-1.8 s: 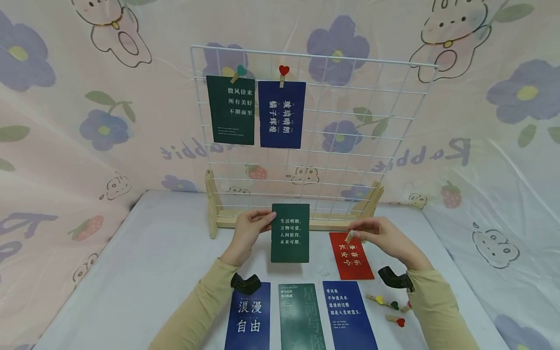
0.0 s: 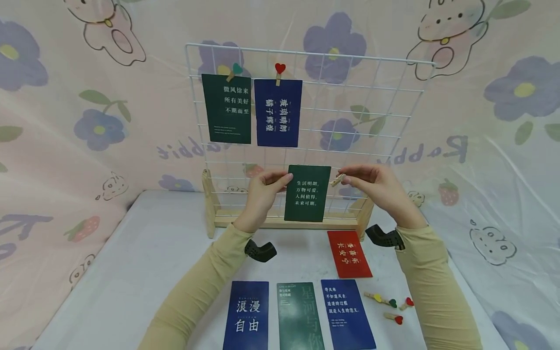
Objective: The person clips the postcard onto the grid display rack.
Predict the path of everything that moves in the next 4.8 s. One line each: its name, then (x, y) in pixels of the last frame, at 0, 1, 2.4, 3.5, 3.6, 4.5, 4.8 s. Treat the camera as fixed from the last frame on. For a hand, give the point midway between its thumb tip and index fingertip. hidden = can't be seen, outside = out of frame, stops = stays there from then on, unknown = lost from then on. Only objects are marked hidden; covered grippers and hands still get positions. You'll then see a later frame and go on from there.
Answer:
dark green postcard with four lines of white text: (307, 193) (314, 171) (320, 141) (326, 125) (327, 124) (328, 120) (328, 120)
wooden clip with white heart: (337, 180) (339, 157) (343, 115) (346, 92) (347, 90) (344, 81) (343, 79)
left hand: (293, 175) (299, 150) (305, 118) (311, 101) (311, 101) (313, 96) (313, 95)
right hand: (345, 176) (348, 153) (354, 108) (358, 84) (358, 83) (355, 72) (354, 70)

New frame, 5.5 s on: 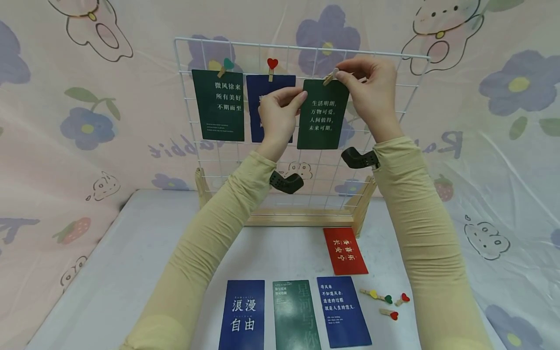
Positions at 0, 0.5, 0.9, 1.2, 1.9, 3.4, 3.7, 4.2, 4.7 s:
left hand: (307, 89) (307, 88) (308, 87) (308, 87) (304, 90) (300, 118) (301, 134) (303, 170) (300, 198)
right hand: (340, 65) (343, 63) (342, 63) (336, 63) (344, 67) (352, 107) (354, 121) (355, 153) (363, 178)

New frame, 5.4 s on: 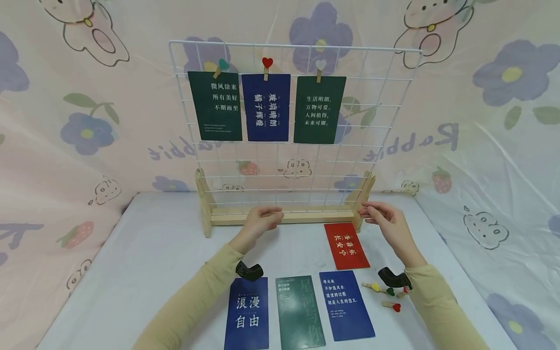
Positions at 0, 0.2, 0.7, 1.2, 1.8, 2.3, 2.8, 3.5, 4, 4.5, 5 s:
left hand: (284, 213) (278, 216) (284, 230) (295, 232) (310, 228) (317, 227) (321, 227) (326, 228) stops
right hand: (369, 206) (371, 213) (375, 221) (377, 225) (381, 229) (383, 239) (377, 250) (377, 265) stops

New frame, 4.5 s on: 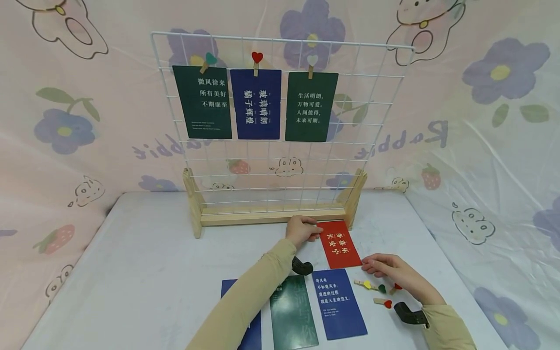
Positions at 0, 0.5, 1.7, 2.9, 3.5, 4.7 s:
red postcard: (339, 244) (340, 245) (335, 243) (330, 242) (322, 238) (317, 236)
wooden clip with yellow heart: (364, 284) (364, 284) (364, 284) (362, 284) (364, 284) (360, 261)
left hand: (322, 227) (322, 228) (317, 225) (312, 223) (306, 219) (299, 219)
right hand: (368, 263) (369, 263) (371, 280) (369, 286) (372, 286) (366, 261)

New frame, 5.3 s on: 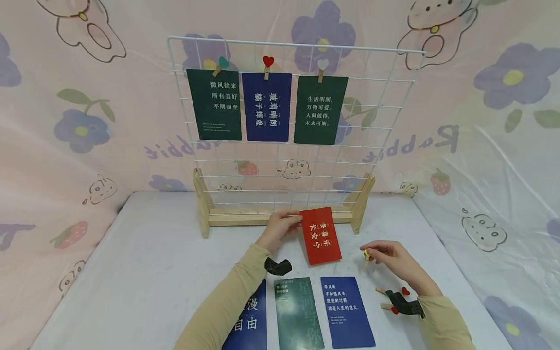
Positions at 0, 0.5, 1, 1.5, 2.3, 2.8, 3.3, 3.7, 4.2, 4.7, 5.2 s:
red postcard: (320, 235) (317, 232) (317, 224) (320, 215) (329, 202) (338, 196) (346, 185) (347, 178) (352, 164) (357, 149) (361, 133)
wooden clip with yellow heart: (367, 255) (362, 253) (358, 240) (358, 226) (356, 201) (357, 189) (360, 179) (366, 167) (369, 155) (371, 143) (376, 127)
left hand: (304, 216) (303, 211) (303, 205) (307, 196) (316, 181) (326, 174) (334, 162) (337, 153) (342, 140) (345, 122) (350, 107)
right hand: (368, 252) (365, 249) (361, 238) (362, 223) (360, 199) (362, 184) (366, 172) (372, 161) (377, 150) (380, 137) (386, 119)

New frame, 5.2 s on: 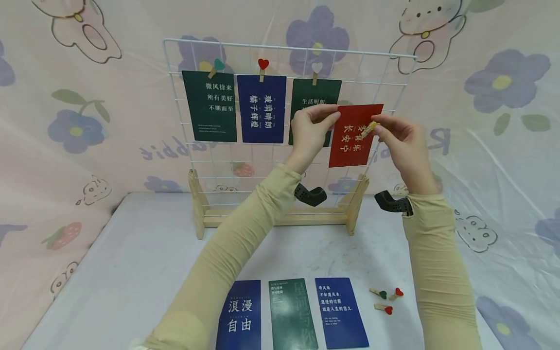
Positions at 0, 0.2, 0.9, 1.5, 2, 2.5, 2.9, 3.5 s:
red postcard: (354, 135) (356, 131) (359, 121) (359, 118) stops
wooden clip with yellow heart: (368, 129) (370, 123) (377, 92) (377, 78) (375, 78) (373, 77) (372, 77) (368, 80)
left hand: (343, 109) (344, 105) (349, 92) (349, 88) stops
right hand: (378, 122) (379, 116) (388, 82) (388, 67) (386, 68) (384, 66) (382, 66) (379, 68)

